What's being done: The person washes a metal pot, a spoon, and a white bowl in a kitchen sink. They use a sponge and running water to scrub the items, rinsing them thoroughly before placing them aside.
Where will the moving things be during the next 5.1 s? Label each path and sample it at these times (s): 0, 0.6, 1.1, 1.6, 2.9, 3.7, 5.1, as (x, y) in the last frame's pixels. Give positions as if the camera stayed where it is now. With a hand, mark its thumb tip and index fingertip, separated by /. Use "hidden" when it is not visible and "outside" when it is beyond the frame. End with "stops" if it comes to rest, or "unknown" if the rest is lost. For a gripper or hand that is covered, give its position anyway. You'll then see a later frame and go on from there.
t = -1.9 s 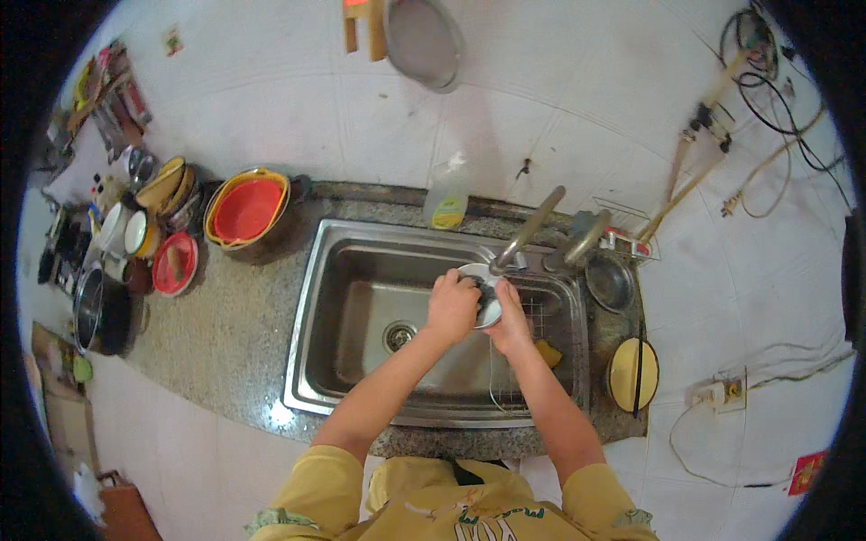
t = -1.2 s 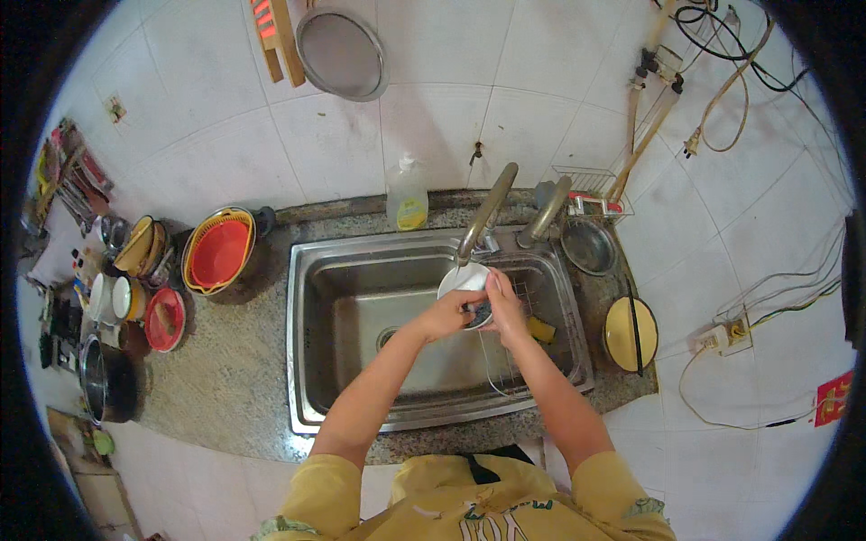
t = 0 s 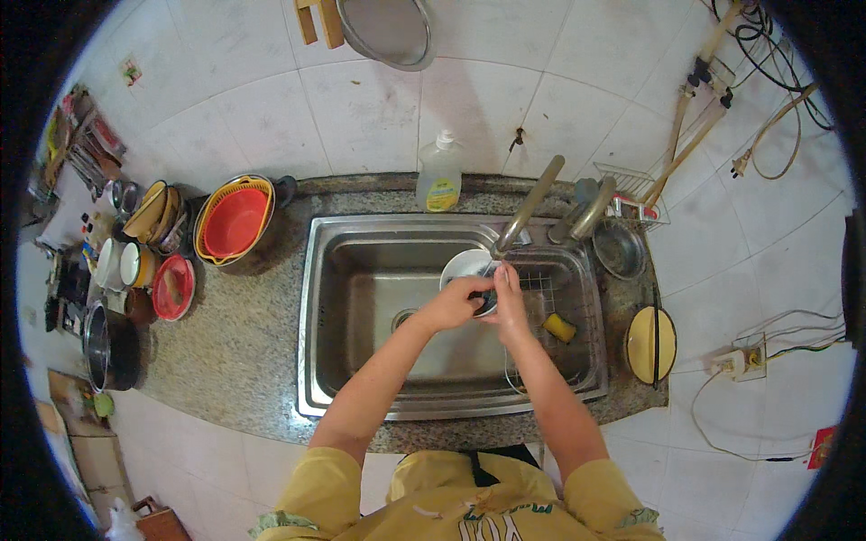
white ceramic bowl: (468, 277) (459, 282) (469, 292) (479, 292) (465, 295) (466, 314) (483, 318)
left hand: (482, 306)/(497, 290) (483, 302)/(489, 282) (474, 322)/(485, 297) (475, 299)/(478, 274) (483, 287)/(471, 279) (494, 288)/(509, 278) (489, 283)/(504, 274)
right hand: (503, 266)/(499, 261) (491, 274)/(487, 269) (497, 282)/(487, 278) (493, 277)/(490, 268) (498, 280)/(486, 277) (484, 304)/(480, 287) (498, 301)/(491, 282)

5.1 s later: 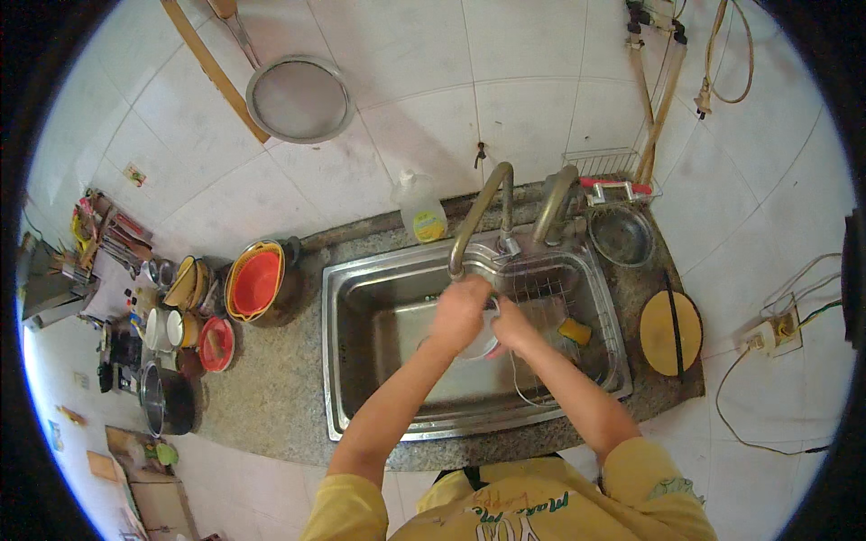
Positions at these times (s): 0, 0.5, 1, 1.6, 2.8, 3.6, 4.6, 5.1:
white ceramic bowl: (480, 335) (473, 330) (472, 341) (472, 336) (475, 338) (468, 303) (470, 320) (469, 318)
left hand: (476, 302)/(489, 290) (463, 304)/(466, 294) (472, 306)/(482, 296) (476, 302)/(485, 292) (473, 305)/(483, 291) (468, 319)/(467, 317) (459, 307)/(450, 292) (461, 306)/(453, 293)
right hand: (491, 317)/(485, 300) (492, 323)/(484, 301) (488, 324)/(482, 307) (489, 319)/(484, 302) (487, 321)/(483, 302) (492, 319)/(495, 284) (497, 315)/(498, 309) (494, 320)/(500, 306)

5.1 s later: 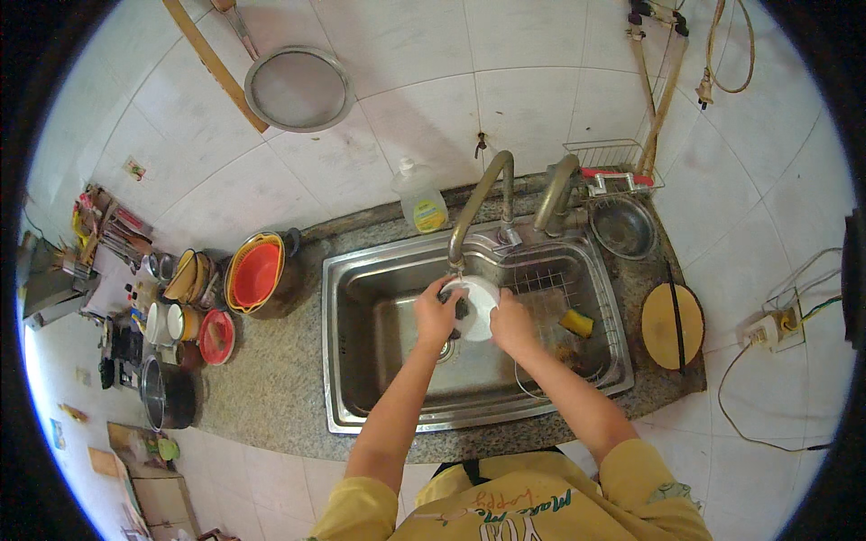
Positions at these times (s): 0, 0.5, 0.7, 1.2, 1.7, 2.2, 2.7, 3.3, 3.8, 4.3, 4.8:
white ceramic bowl: (471, 308) (467, 301) (468, 295) (469, 311) (469, 285) (472, 314) (477, 290) (474, 284) (484, 305) (507, 314) (510, 289)
steel wool scrubber: (459, 307) (455, 317) (458, 318) (464, 322) (470, 325) (474, 326) (478, 327) (447, 302) (464, 284) (502, 288) (489, 286)
left hand: (463, 296)/(454, 283) (452, 303)/(444, 292) (451, 303)/(453, 282) (459, 289)/(462, 270) (466, 302)/(466, 304) (481, 292)/(490, 279) (468, 302)/(467, 298) (449, 307)/(447, 274) (459, 266)/(444, 253) (514, 269)/(507, 266) (517, 288)/(513, 265)
right hand: (496, 310)/(502, 296) (483, 300)/(498, 280) (479, 308)/(485, 285) (486, 314)/(492, 294) (483, 299)/(483, 288) (481, 305)/(489, 287) (490, 302)/(492, 299) (507, 279)/(494, 279) (501, 285)/(491, 296) (514, 266)/(512, 296) (532, 274)/(510, 277)

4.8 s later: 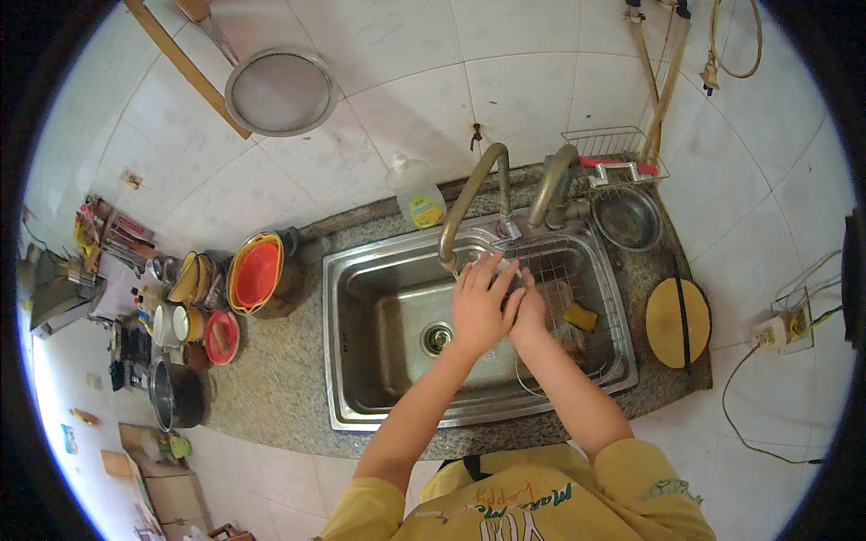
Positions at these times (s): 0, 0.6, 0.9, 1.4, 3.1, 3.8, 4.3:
white ceramic bowl: (509, 284) (497, 286) (507, 284) (490, 306) (464, 286) (466, 297) (489, 304)
steel wool scrubber: (486, 283) (472, 280) hidden hidden (449, 315) (435, 300) (474, 299)
left hand: (513, 286)/(510, 262) (469, 270)/(465, 260) (508, 290)/(497, 265) (480, 271)/(478, 268) (441, 300)/(432, 285) (434, 275)/(444, 261) (472, 296)/(471, 273)
right hand: (531, 268)/(509, 272) (531, 266)/(511, 272) (533, 268)/(509, 277) (509, 264)/(502, 296) (491, 279)/(480, 281) (490, 284)/(479, 287) (495, 271)/(484, 287)

